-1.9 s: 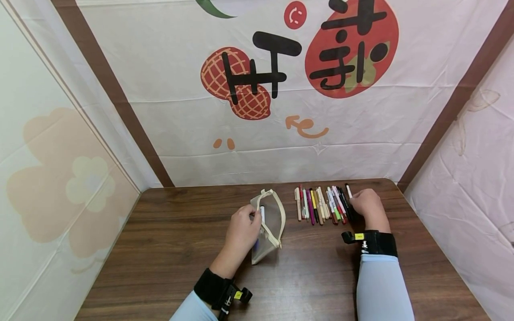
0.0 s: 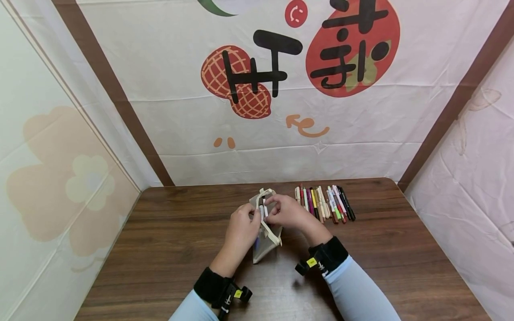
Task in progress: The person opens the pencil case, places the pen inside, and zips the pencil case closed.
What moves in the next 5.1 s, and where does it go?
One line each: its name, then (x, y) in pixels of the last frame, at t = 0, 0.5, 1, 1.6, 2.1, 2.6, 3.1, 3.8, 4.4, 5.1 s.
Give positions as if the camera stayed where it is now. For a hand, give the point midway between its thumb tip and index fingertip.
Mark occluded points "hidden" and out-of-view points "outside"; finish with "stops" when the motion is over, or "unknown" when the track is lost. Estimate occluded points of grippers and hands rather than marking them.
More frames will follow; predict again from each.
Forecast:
slim black pen: (348, 203) (348, 203) (348, 203) (348, 203) (348, 203) (348, 203) (348, 201) (337, 188) (309, 189) (275, 211)
right hand: (254, 212) (257, 210) (292, 189) (330, 189) (337, 196) (338, 200) (338, 197) (327, 184) (299, 182) (263, 206)

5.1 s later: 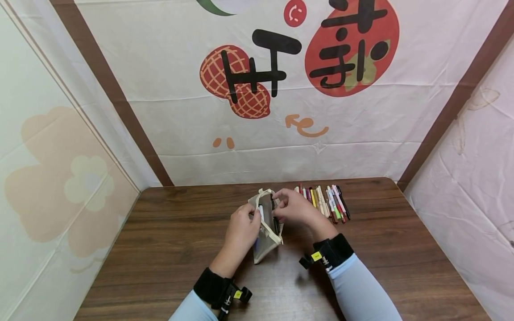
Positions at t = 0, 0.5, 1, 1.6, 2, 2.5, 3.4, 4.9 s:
black pen with white lettering: (344, 203) (344, 203) (344, 203) (344, 203) (344, 203) (344, 203) (346, 201) (307, 188)
right hand: (262, 205) (254, 212) (276, 197) (324, 189) (332, 194) (334, 197) (335, 200) (297, 187)

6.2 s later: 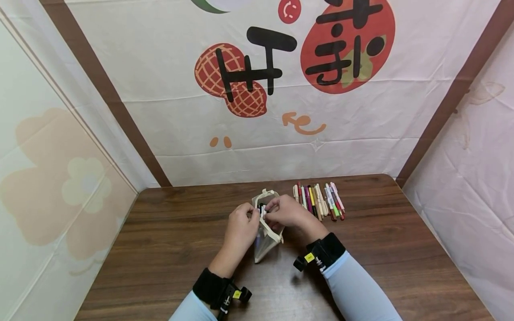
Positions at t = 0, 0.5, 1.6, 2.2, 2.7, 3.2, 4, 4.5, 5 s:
pale pink pen: (337, 197) (337, 197) (337, 197) (339, 196) (342, 196) (338, 189) (302, 189) (276, 208) (261, 215)
right hand: (253, 214) (266, 200) (328, 188) (329, 196) (329, 200) (328, 186) (293, 180) (267, 198) (257, 203)

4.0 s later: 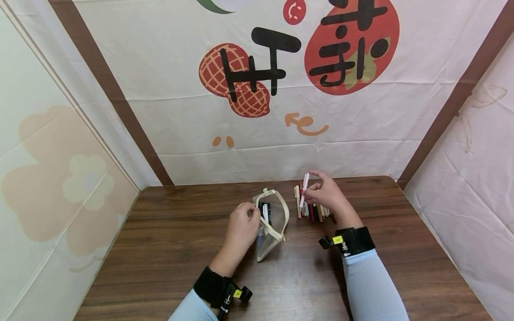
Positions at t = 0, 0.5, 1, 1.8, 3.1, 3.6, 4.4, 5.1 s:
pale pink pen: (304, 190) (278, 208) (263, 215) (268, 215) stops
clear pen with red cap: (339, 205) (339, 205) (339, 205) (339, 205) (339, 205) (339, 203) (336, 192) (315, 187)
right hand: (295, 181) (268, 198) (259, 203) (290, 191) (327, 198) (327, 199) (325, 188) (307, 175)

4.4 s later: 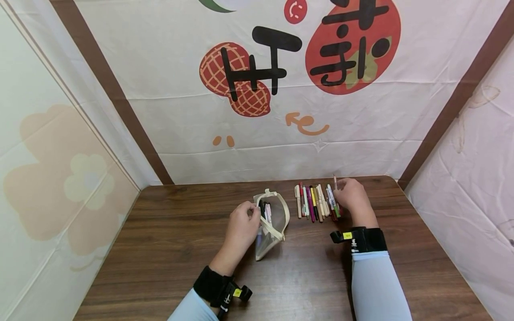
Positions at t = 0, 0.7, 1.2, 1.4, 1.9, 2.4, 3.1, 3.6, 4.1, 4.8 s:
clear pen with red cap: (337, 192) (315, 187) (290, 196) (283, 203) (270, 215) hidden hidden hidden hidden hidden
white pen with green cap: (334, 202) (334, 202) (334, 202) (334, 202) (334, 202) (334, 202) (334, 202) (334, 202) (334, 200) (323, 193)
right hand: (325, 187) (307, 175) (280, 183) (273, 190) (260, 205) (266, 201) (315, 188) (321, 195) (324, 197) (312, 183)

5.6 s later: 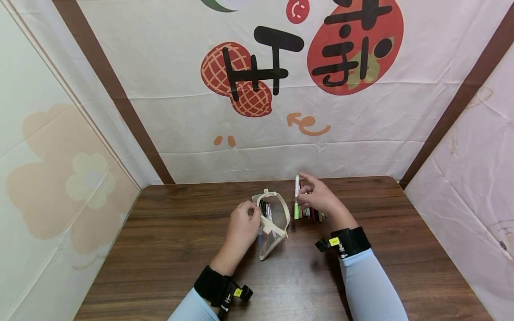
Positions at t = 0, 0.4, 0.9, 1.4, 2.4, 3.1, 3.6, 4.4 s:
white pen with green cap: (297, 197) (280, 207) (268, 220) hidden hidden hidden hidden hidden
white pen with dark red cap: (332, 205) (332, 205) (332, 205) (332, 205) (332, 205) (331, 203) (330, 204) (313, 194)
right hand: (288, 183) (270, 194) (258, 204) (265, 203) (318, 190) (319, 197) (318, 196) (304, 181)

